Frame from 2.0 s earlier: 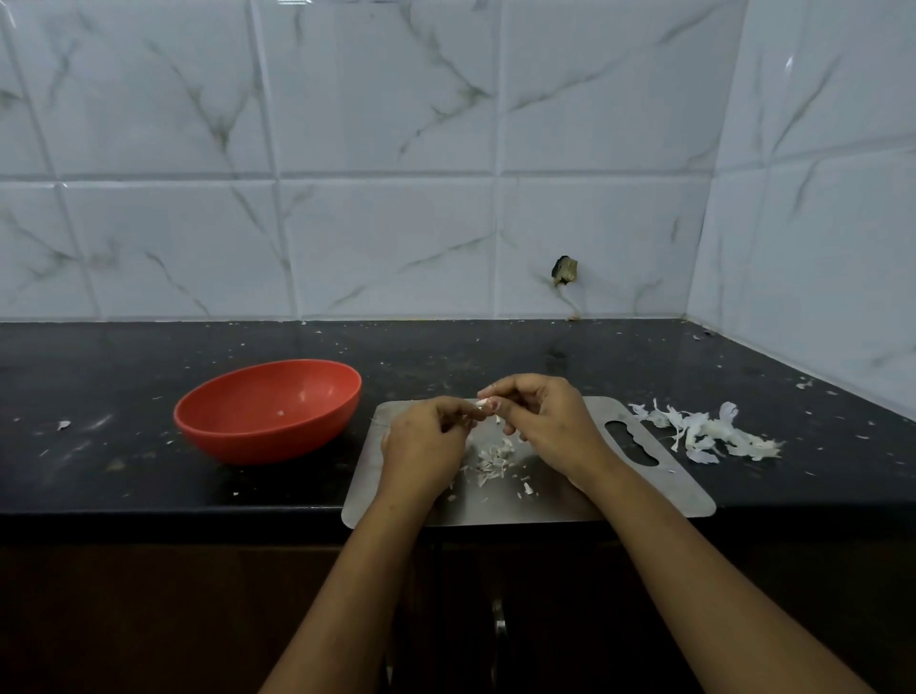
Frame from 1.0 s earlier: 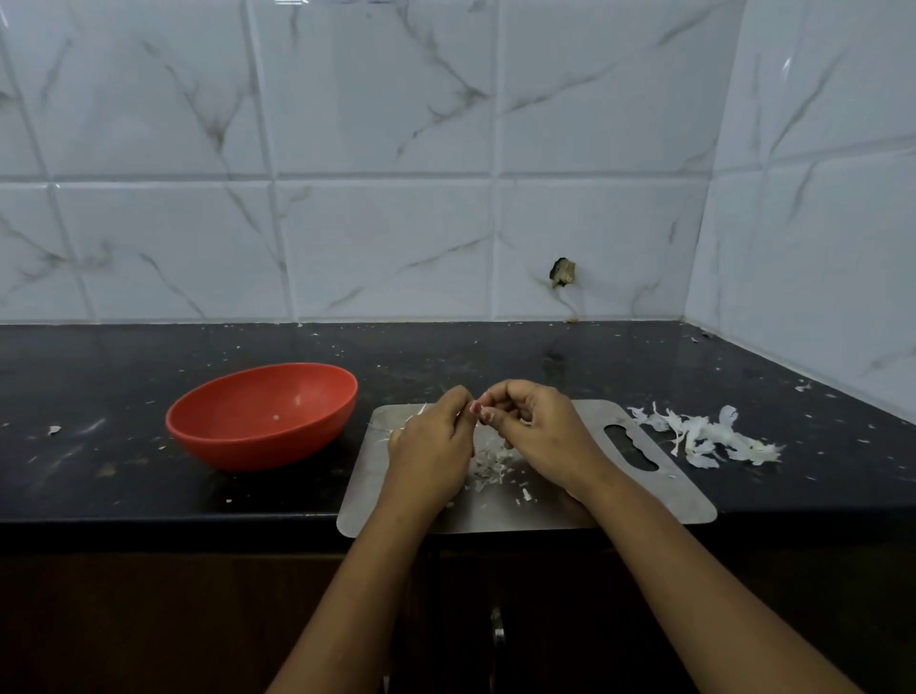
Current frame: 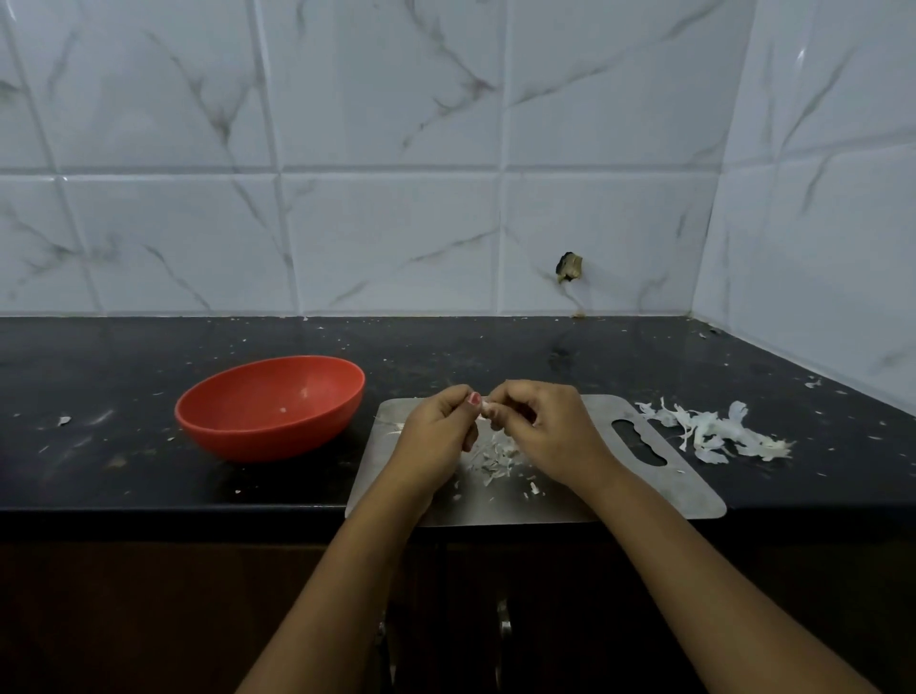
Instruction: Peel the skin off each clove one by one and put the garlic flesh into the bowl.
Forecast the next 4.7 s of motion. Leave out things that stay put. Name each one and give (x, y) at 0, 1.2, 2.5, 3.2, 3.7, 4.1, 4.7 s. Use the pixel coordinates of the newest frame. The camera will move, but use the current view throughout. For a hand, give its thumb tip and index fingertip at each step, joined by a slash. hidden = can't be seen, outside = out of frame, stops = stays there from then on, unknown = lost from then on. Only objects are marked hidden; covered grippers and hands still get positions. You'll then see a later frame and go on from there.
left hand: (474, 393)/(483, 423) (466, 389)/(481, 420) (478, 407)/(476, 398) (479, 405)/(482, 401) (491, 417)/(489, 402) (487, 416)/(483, 397) (477, 417)/(479, 404)
right hand: (483, 403)/(482, 414) (479, 409)/(477, 409) (481, 414)/(479, 404) (488, 406)/(484, 402) (496, 404)/(488, 405) (510, 403)/(490, 403) (489, 411)/(488, 409)

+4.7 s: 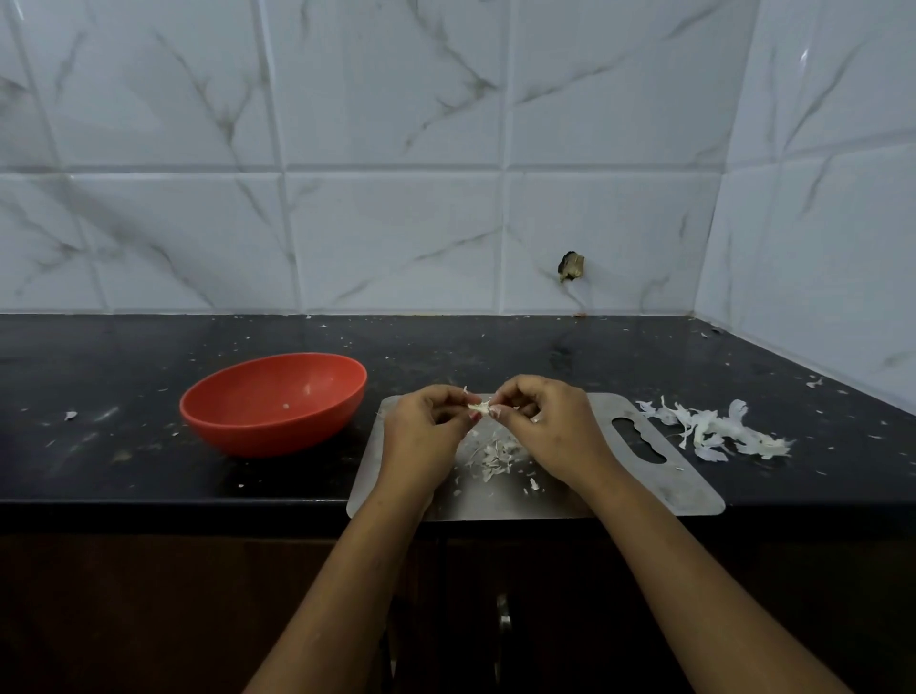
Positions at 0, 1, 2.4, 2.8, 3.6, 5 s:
left hand: (478, 414)/(480, 401) (467, 404)/(465, 404) (457, 425)/(461, 392) (464, 404)/(478, 400) (474, 409)/(444, 374) (478, 410)/(468, 423)
right hand: (490, 408)/(488, 406) (496, 414)/(484, 405) (493, 415)/(516, 388) (493, 410)/(518, 381) (507, 394)/(502, 385) (515, 403)/(506, 405)

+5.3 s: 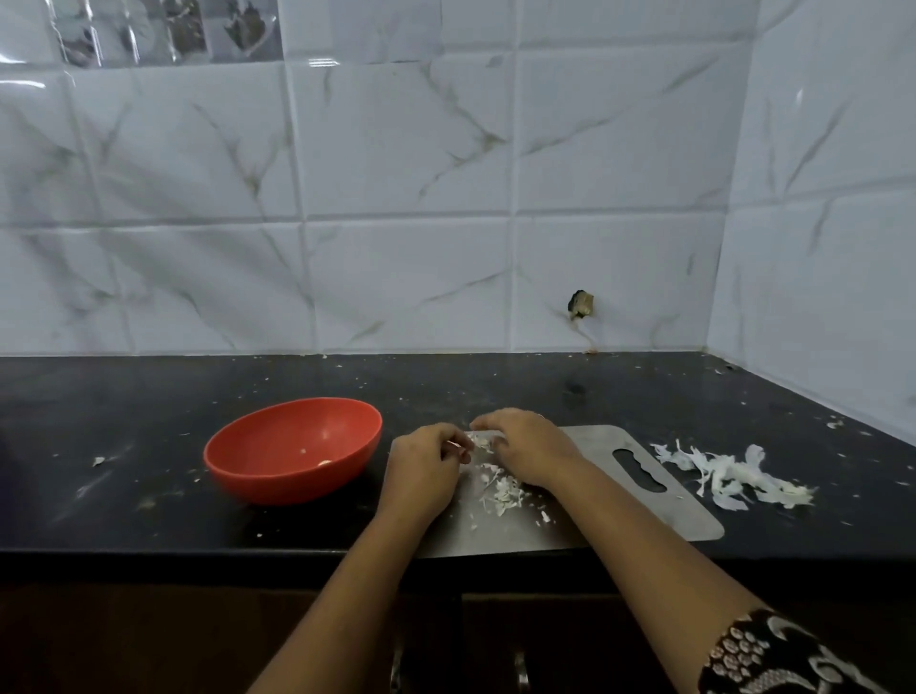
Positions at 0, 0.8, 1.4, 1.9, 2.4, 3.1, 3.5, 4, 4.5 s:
small garlic clove: hidden (486, 434) (487, 440) (515, 437) (531, 452) hidden hidden (502, 451) (496, 459)
left hand: (447, 458)/(472, 450) (484, 440)/(486, 426) (484, 435)/(477, 445) (458, 448)/(467, 446) (498, 466)/(508, 463) (476, 457)/(498, 436) (479, 446)/(497, 436) (497, 438)/(491, 439) (491, 455)/(483, 460)
right hand: (493, 437)/(470, 425) (494, 442)/(490, 430) (491, 444)/(489, 442) (526, 432)/(503, 428) (531, 449)/(518, 447) (543, 456)/(522, 464) (540, 444)/(522, 455) (504, 454)/(497, 450) (501, 458)/(492, 451)

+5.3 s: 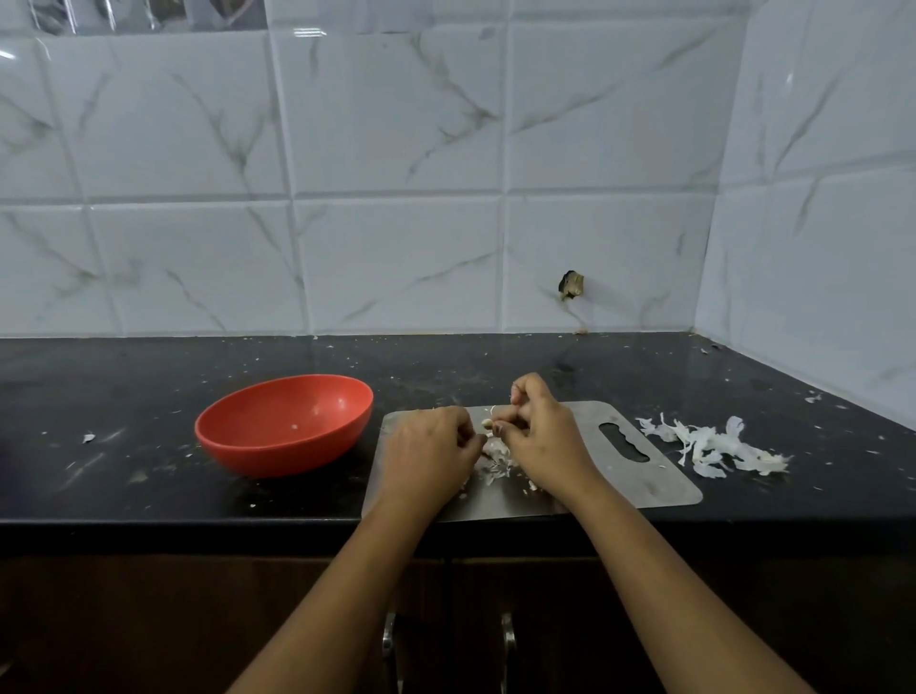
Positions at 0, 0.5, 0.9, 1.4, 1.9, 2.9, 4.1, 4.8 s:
left hand: (483, 423)/(469, 429) (485, 418)/(488, 415) (472, 413)/(470, 433) (462, 419)/(468, 441) (470, 425)/(476, 424) (481, 429)/(479, 424) (477, 423)/(475, 422) (474, 422)/(478, 418)
right hand: (499, 420)/(513, 406) (488, 423)/(510, 404) (490, 421)/(517, 399) (490, 425)/(505, 405) (508, 420)/(513, 403) (481, 421)/(479, 418) (499, 408)/(483, 413) (486, 418)/(484, 416)

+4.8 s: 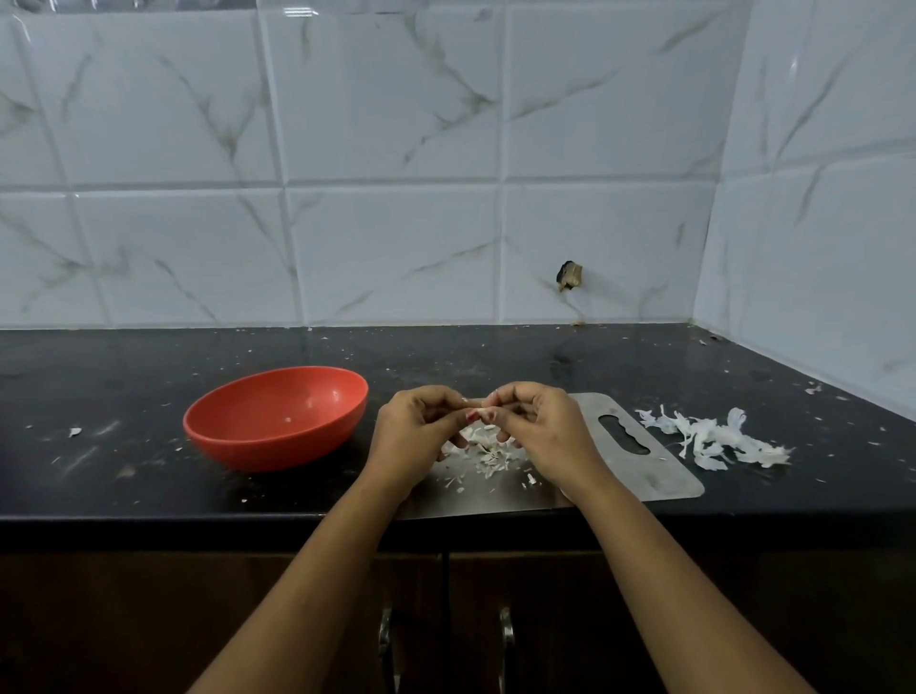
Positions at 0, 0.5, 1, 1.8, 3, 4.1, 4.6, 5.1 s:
small garlic clove: (479, 411) (480, 416) (486, 415) (484, 413) (450, 407) hidden hidden hidden
left hand: (471, 414)/(475, 410) (475, 415)/(477, 413) (485, 415)/(467, 426) (480, 417)/(478, 417) (451, 399)/(447, 400) (448, 383)/(459, 364) (491, 406)/(492, 413) (478, 394)/(482, 403)
right hand: (483, 410)/(482, 408) (480, 413)/(480, 415) (487, 414)/(487, 412) (484, 414)/(486, 406) (474, 431)/(464, 429) (484, 408)/(498, 406) (497, 402)/(489, 402) (497, 396)/(487, 414)

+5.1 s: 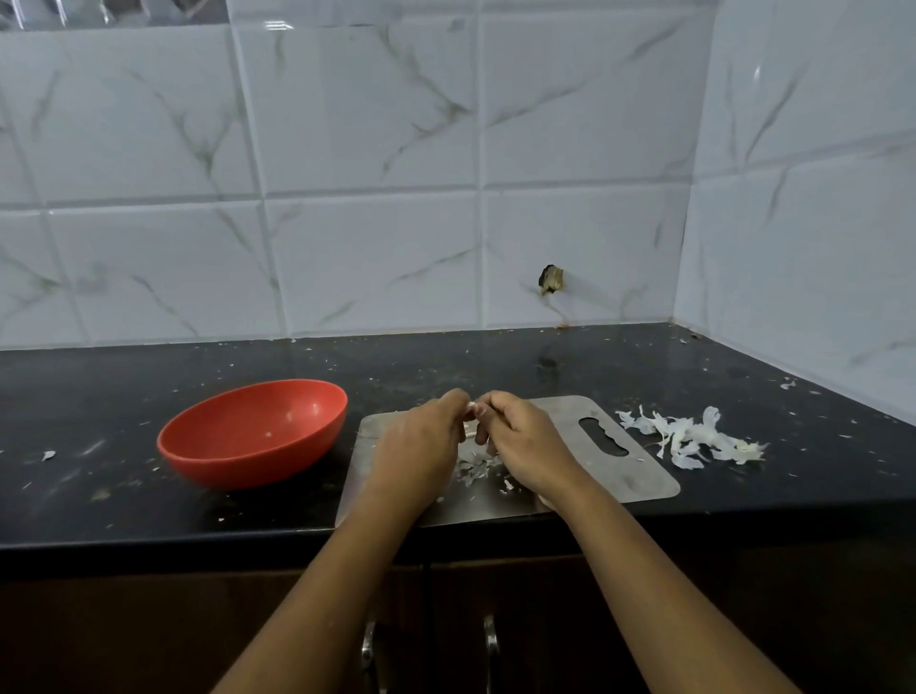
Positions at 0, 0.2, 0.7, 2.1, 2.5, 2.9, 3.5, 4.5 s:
left hand: (457, 402)/(462, 411) (455, 398)/(456, 411) (450, 402)/(458, 428) (459, 409)/(467, 430) (462, 408)/(466, 429) (474, 410)/(471, 431) (463, 403)/(465, 432) (466, 419)/(478, 421)
right hand: (476, 403)/(466, 422) (479, 408)/(470, 429) (466, 419)/(474, 422) (483, 409)/(467, 433) (484, 407)/(472, 430) (492, 417)/(488, 440) (484, 423)/(484, 452) (487, 406)/(477, 409)

